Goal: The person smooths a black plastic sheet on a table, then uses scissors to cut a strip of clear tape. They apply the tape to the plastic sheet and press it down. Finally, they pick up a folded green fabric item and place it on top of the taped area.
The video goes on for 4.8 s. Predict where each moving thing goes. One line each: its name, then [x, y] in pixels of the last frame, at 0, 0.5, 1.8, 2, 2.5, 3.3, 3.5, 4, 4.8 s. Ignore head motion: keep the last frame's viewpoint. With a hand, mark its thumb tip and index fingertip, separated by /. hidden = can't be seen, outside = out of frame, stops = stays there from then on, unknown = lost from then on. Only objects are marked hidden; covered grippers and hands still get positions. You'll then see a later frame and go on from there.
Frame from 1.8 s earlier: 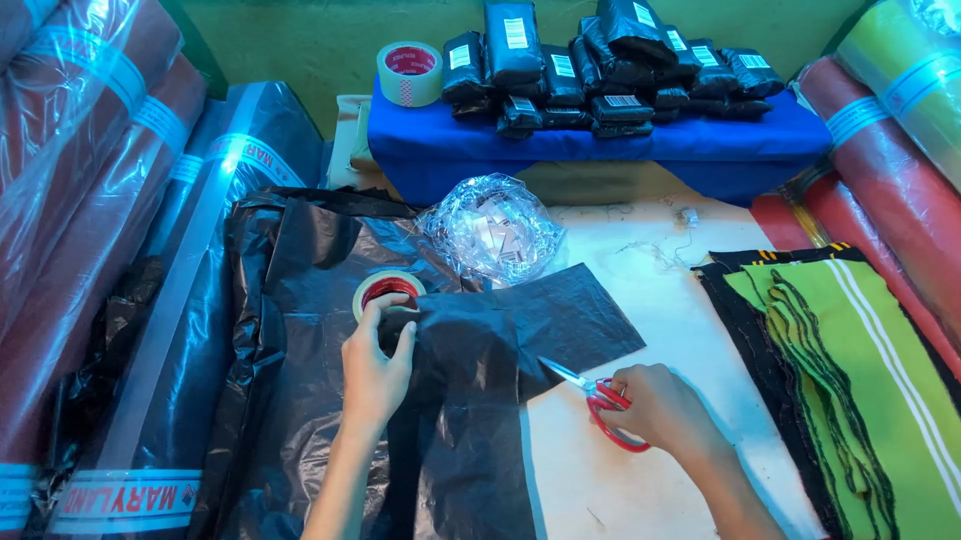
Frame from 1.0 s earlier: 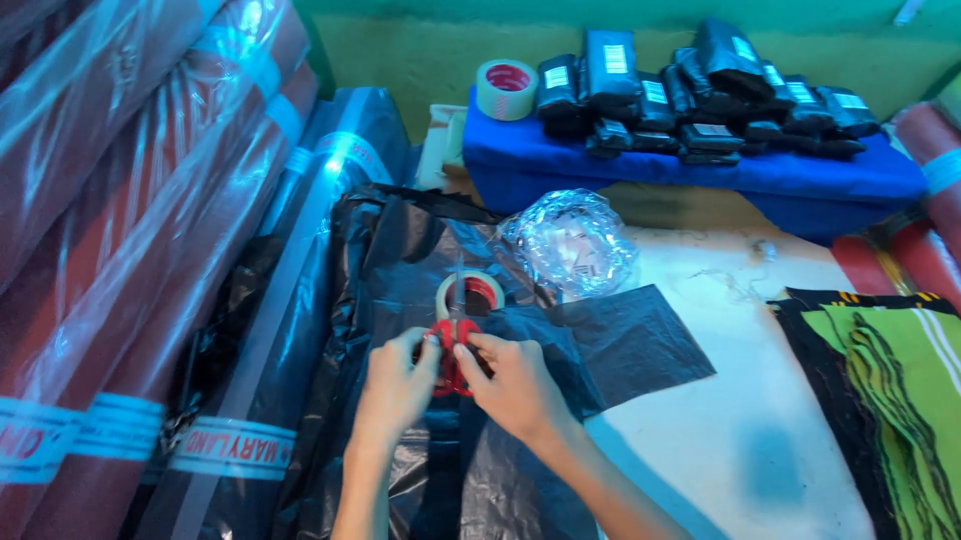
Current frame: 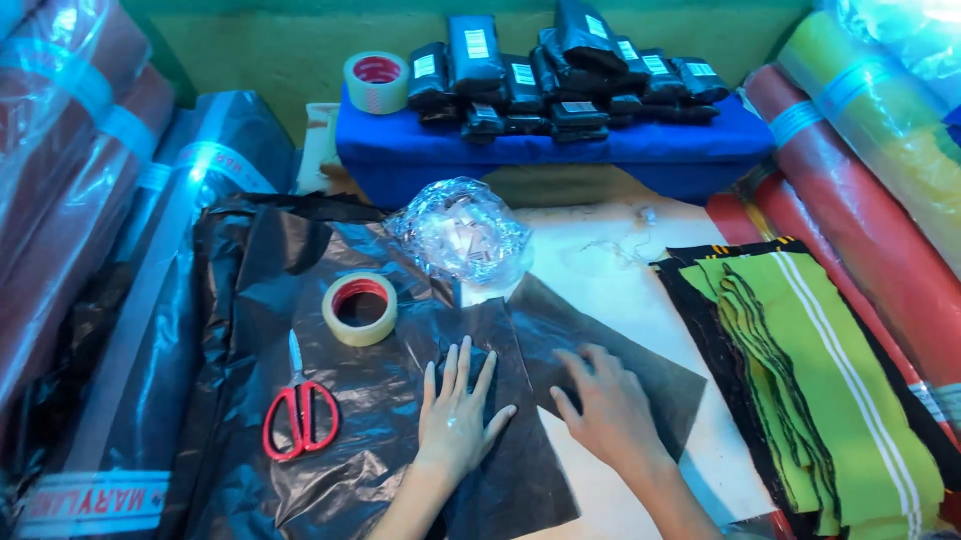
longer black plastic piece: [490, 420] [505, 415] [523, 420] [524, 418] [532, 409] [532, 398] [534, 397] [527, 402] [527, 402]
shorter black plastic piece: [604, 372] [603, 400] [613, 403] [611, 402] [625, 395] stops
left hand: [512, 407]/[487, 354] [536, 414]/[509, 353] [559, 425]/[546, 362] [555, 423]/[543, 359] [563, 435]/[552, 366] [569, 434]/[560, 364] [570, 432]/[561, 364] [569, 436]/[561, 364] [566, 411]/[559, 357]
right hand: [558, 393]/[561, 352] [557, 396]/[572, 348] [568, 392]/[563, 342] [567, 394]/[563, 347] [591, 395]/[585, 341] [599, 407]/[588, 344] [595, 409]/[582, 348] [592, 412]/[586, 345] [591, 374]/[597, 340]

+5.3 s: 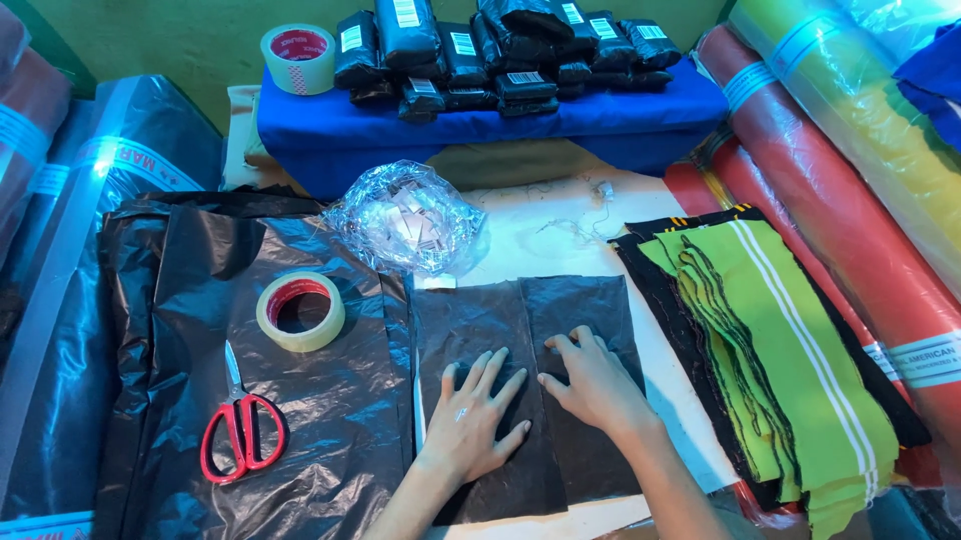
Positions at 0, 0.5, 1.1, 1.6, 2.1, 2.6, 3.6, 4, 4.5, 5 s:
roll of clear tape with red core: [300, 312] [300, 312] [300, 312] [292, 307] [318, 304] [446, 365] [453, 379] [445, 379] [438, 372] [475, 372]
left hand: [523, 423]/[518, 370] [520, 424]/[517, 369] [523, 421]/[523, 359] [295, 302]/[294, 327] [241, 306]/[225, 301] [452, 398]/[397, 319] [469, 424]/[418, 337] [444, 392]/[411, 337] [405, 364]/[409, 349] [488, 416]/[433, 337]
right hand: [548, 378]/[552, 345] [553, 388]/[551, 343] [551, 382]/[553, 343] [468, 379]/[469, 372] [318, 329]/[318, 319] [478, 399]/[463, 384] [474, 404]/[461, 355] [467, 420]/[446, 376] [444, 432]/[466, 367] [506, 374]/[479, 355]

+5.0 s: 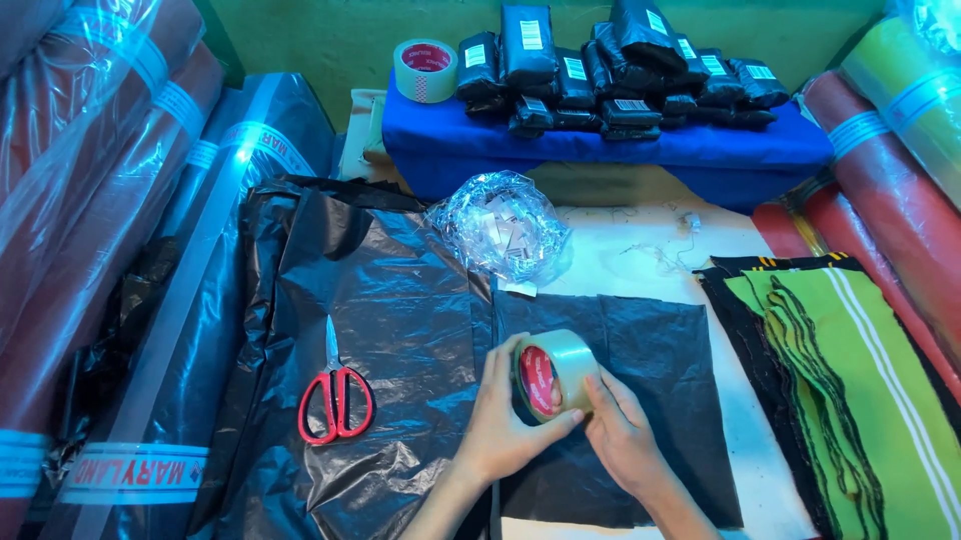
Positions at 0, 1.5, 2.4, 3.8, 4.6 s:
roll of clear tape with red core: [553, 376] [535, 367] [542, 371] [540, 367] [536, 363]
left hand: [575, 418]/[524, 335] [553, 400]/[501, 337] [556, 406]/[517, 326] [557, 398]/[520, 328] [554, 389]/[518, 324]
right hand: [591, 381]/[562, 359] [569, 388]/[543, 364] [572, 399]/[551, 359] [553, 412]/[544, 387] [553, 404]/[547, 367]

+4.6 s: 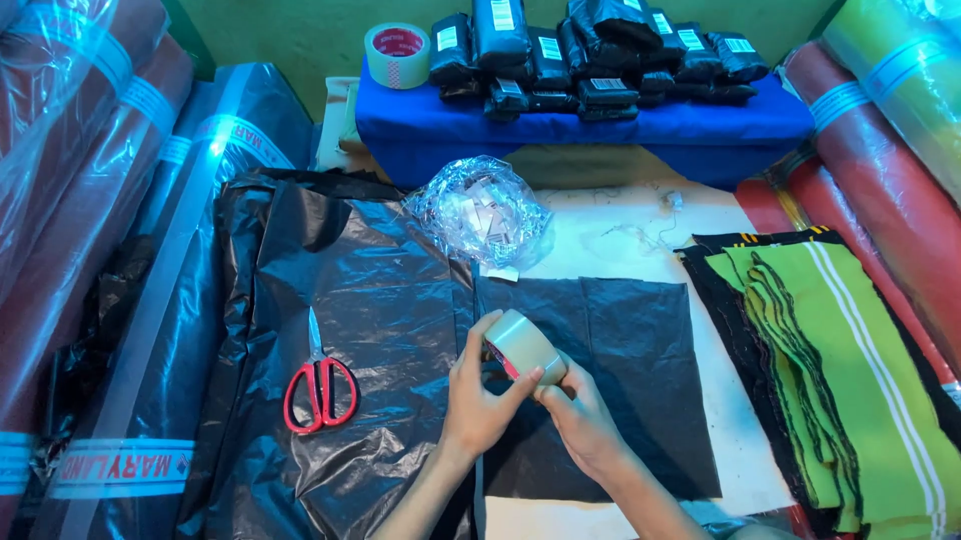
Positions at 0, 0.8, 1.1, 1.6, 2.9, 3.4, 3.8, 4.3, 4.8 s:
left hand: [537, 376]/[501, 312] [541, 358]/[502, 306] [543, 356]/[501, 305] [547, 361]/[505, 303] [546, 367]/[507, 307] [537, 362]/[492, 297] [544, 374]/[490, 289] [545, 379]/[498, 298] [537, 385]/[499, 305]
right hand: [539, 391]/[533, 354] [539, 391]/[548, 396] [535, 382]/[546, 391] [540, 389]/[539, 381] [544, 394]/[532, 359] [544, 385]/[531, 352] [537, 359]/[559, 321] [555, 352]/[556, 335] [555, 356]/[557, 342]

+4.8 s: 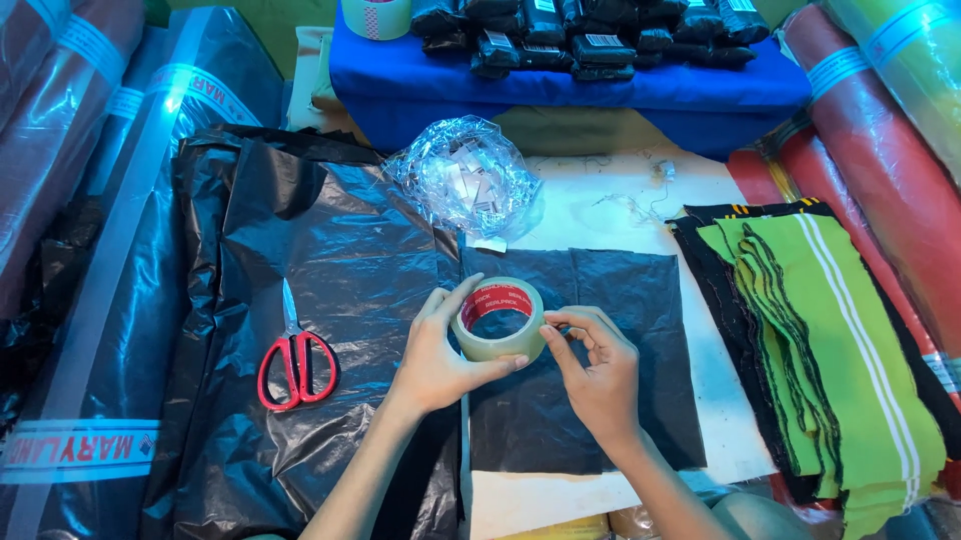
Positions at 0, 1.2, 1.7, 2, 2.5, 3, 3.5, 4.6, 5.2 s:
roll of clear tape with red core: [500, 320] [499, 328] [503, 331] [497, 324] [494, 327] [514, 333] [492, 344] [486, 411] [511, 389]
left hand: [524, 360]/[484, 278] [524, 351]/[482, 292] [530, 354]/[487, 297] [522, 341]/[476, 298] [518, 329]/[477, 312] [536, 360]/[508, 325] [520, 354]/[483, 321] [505, 379]/[487, 342] [521, 355]/[524, 331]
right hand: [542, 331]/[545, 316] [550, 326]/[542, 304] [551, 319]/[544, 316] [553, 311]/[538, 327] [537, 328]/[549, 319] [558, 309]/[555, 300] [586, 306]/[585, 297] [619, 273]/[624, 252] [600, 293]/[580, 336]

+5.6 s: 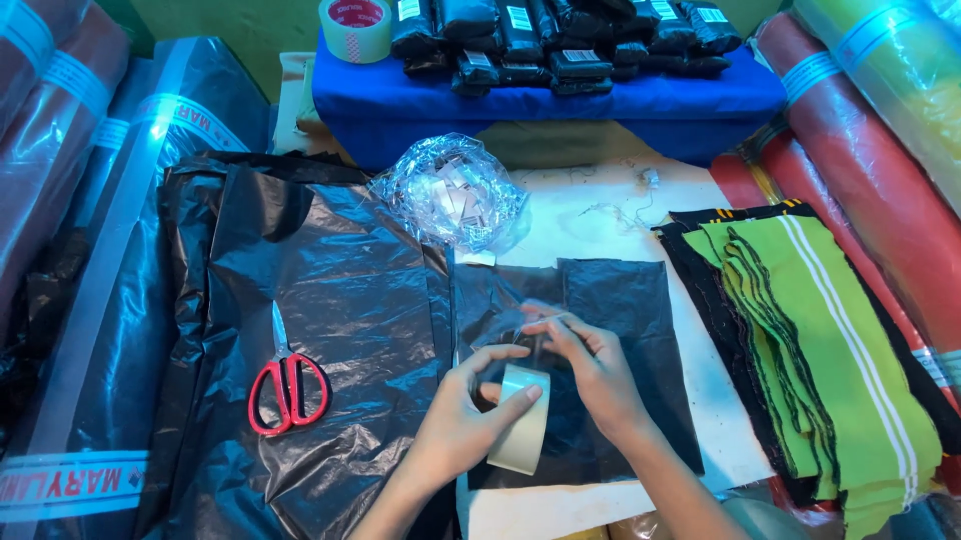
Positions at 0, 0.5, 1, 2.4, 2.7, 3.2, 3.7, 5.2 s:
roll of clear tape with red core: [518, 418] [491, 407] [497, 417] [488, 426] [482, 440] [508, 421] [513, 423] [531, 420]
longer black plastic piece: [514, 360] [534, 374] [536, 374] [525, 347] [531, 366] [509, 358] stops
left hand: [531, 395]/[528, 354] [498, 377]/[506, 340] [508, 389]/[517, 352] [509, 404]/[515, 374] [499, 421]/[510, 388] [527, 409]/[508, 368] [530, 390]/[517, 381] [547, 419]/[519, 384]
right hand: [552, 324]/[522, 338] [593, 308]/[571, 359] [564, 330]/[577, 358] [569, 307]/[563, 294] [563, 310]/[595, 263] [518, 368]/[512, 369] [516, 356]/[516, 349] [530, 307]/[526, 345]

